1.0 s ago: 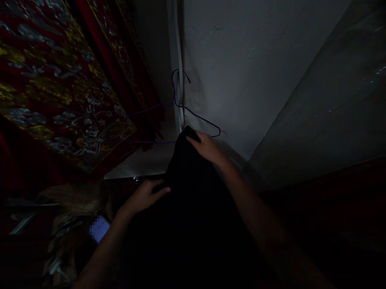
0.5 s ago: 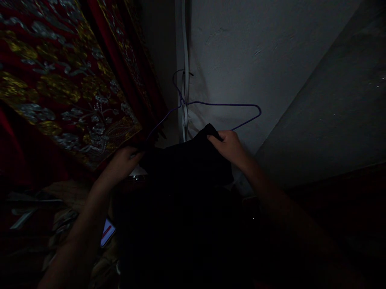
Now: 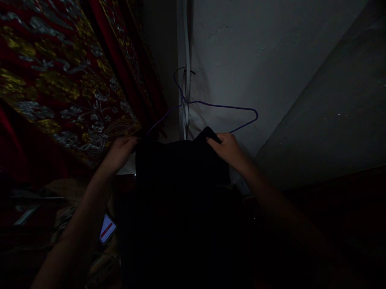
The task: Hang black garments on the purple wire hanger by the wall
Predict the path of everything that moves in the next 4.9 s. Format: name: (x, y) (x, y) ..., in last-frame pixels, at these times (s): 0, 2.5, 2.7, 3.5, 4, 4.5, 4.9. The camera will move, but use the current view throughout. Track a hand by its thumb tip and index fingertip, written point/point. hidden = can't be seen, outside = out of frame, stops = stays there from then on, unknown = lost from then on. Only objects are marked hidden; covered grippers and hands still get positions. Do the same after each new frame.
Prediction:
black short-sleeved garment: (181, 201) (179, 184) (185, 179) (180, 187) (188, 188) (188, 190) (190, 186)
purple wire hanger: (188, 114) (212, 114) (195, 100) (196, 108) stops
left hand: (138, 141)/(143, 147) (154, 148)/(163, 143) (149, 159)/(157, 157) (159, 179)/(154, 175) (188, 191)/(190, 189) (189, 193)/(190, 198) (196, 192)/(197, 196)
right hand: (206, 138)/(216, 147) (222, 143)/(236, 116) (217, 129)/(230, 97) (190, 175)/(191, 187) (191, 183)/(190, 195) (190, 185)/(189, 199) (199, 118)/(194, 131)

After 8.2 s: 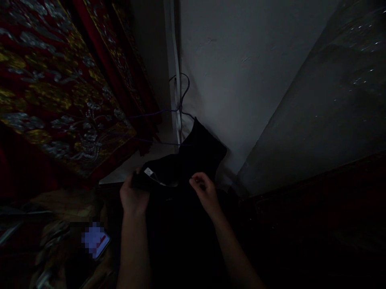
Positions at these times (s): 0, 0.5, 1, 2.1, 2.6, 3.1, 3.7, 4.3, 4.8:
black short-sleeved garment: (180, 209) (186, 225) (176, 210) (194, 198) (187, 194) (198, 198) (170, 216) (177, 190) (186, 195)
purple wire hanger: (180, 120) (180, 120) (180, 120) (183, 117) (184, 117) (176, 114) (129, 156) (163, 114) (175, 117)
left hand: (140, 171)/(144, 174) (180, 181)/(186, 180) (151, 184)/(150, 190) (152, 129)/(156, 126) (143, 134)/(145, 130) (147, 120)/(157, 119) (133, 155)/(134, 156) (151, 162)/(136, 159) (171, 165)/(165, 163)
right hand: (189, 182)/(191, 179) (191, 186)/(188, 192) (198, 143)/(196, 145) unknown

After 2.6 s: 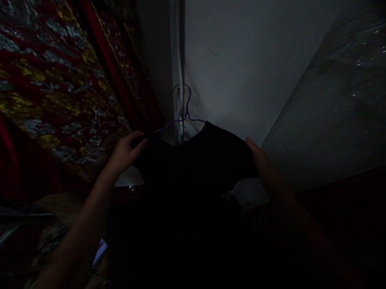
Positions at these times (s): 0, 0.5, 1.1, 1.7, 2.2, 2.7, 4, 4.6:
black short-sleeved garment: (187, 201) (197, 205) (169, 223) (177, 196) (186, 202) (183, 196) (181, 200) (180, 205)
purple wire hanger: (186, 124) (178, 125) (132, 161) (166, 122) (177, 124) stops
left hand: (146, 139)/(148, 136) (151, 127)/(160, 126) (136, 160)/(136, 161) (152, 167)/(138, 163) (172, 171)/(166, 168) (170, 183)/(167, 186) (179, 194)/(181, 197) (177, 137)/(181, 137)
right hand: (239, 135)/(231, 142) (249, 170)/(234, 163) (193, 168)/(192, 176) (224, 120)/(222, 131) (236, 137)/(229, 142) (228, 174)/(232, 173) (187, 132)/(185, 140) (183, 135)/(181, 146)

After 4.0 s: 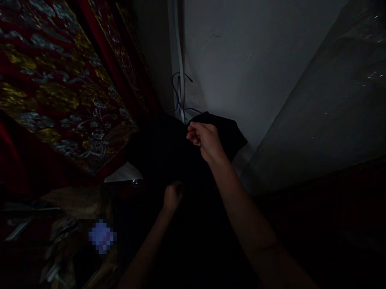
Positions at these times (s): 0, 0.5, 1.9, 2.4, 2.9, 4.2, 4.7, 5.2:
black short-sleeved garment: (186, 193) (186, 197) (176, 196) (186, 225) (196, 211) (190, 192) (191, 187) (188, 183)
purple wire hanger: (180, 114) (180, 114) (180, 114) (180, 114) (180, 114) (180, 115) (178, 115) (161, 112)
left hand: (183, 187)/(185, 190) (180, 129)/(183, 129) (131, 152)/(134, 158) (172, 170)/(175, 171) unknown
right hand: (189, 124)/(188, 132) (186, 127)/(185, 139) (182, 169)/(184, 179) (176, 185)/(177, 170) (199, 147)/(192, 144) (228, 130)/(227, 134) unknown

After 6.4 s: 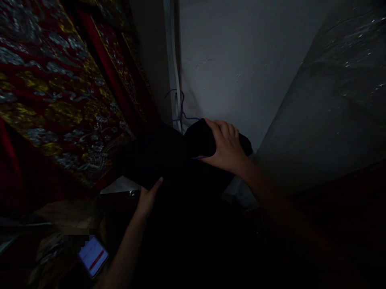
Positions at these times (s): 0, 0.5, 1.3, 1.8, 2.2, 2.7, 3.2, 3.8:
black short-sleeved garment: (184, 197) (177, 199) (182, 200) (186, 201) (174, 205) (182, 226) (195, 224) (182, 221)
purple wire hanger: (182, 125) (184, 126) (184, 126) (184, 126) (184, 126) (184, 126) (184, 126) (194, 127)
left hand: (162, 177)/(155, 171) (160, 187)/(153, 181) (193, 193)/(196, 195) (183, 142)/(186, 140) unknown
right hand: (198, 155)/(205, 119) (183, 181)/(184, 193) (190, 139)/(190, 149) (186, 142)/(184, 151) (181, 180)/(179, 188) (181, 193)/(184, 178) (200, 161)/(192, 155) (208, 151)/(209, 154)

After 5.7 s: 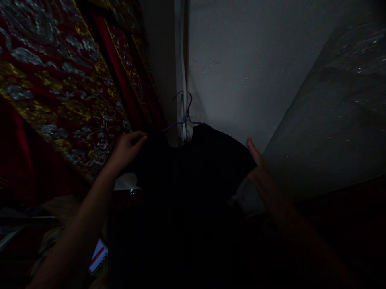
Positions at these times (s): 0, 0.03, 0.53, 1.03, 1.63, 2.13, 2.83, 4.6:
black short-sleeved garment: (187, 201) (188, 201) (206, 203) (188, 195) (173, 189) (191, 201) (184, 205) (176, 208)
purple wire hanger: (187, 128) (188, 128) (197, 117) (184, 114) (172, 112) (181, 129) stops
left hand: (148, 136)/(151, 135) (148, 135)/(151, 135) (155, 129)/(164, 127) unknown
right hand: (245, 135)/(232, 141) (244, 136)/(233, 142) (268, 163)/(254, 156) (197, 177)/(193, 159) (226, 114)/(222, 124) (236, 163)/(242, 160) (185, 199)/(190, 207) (192, 182)/(193, 192)

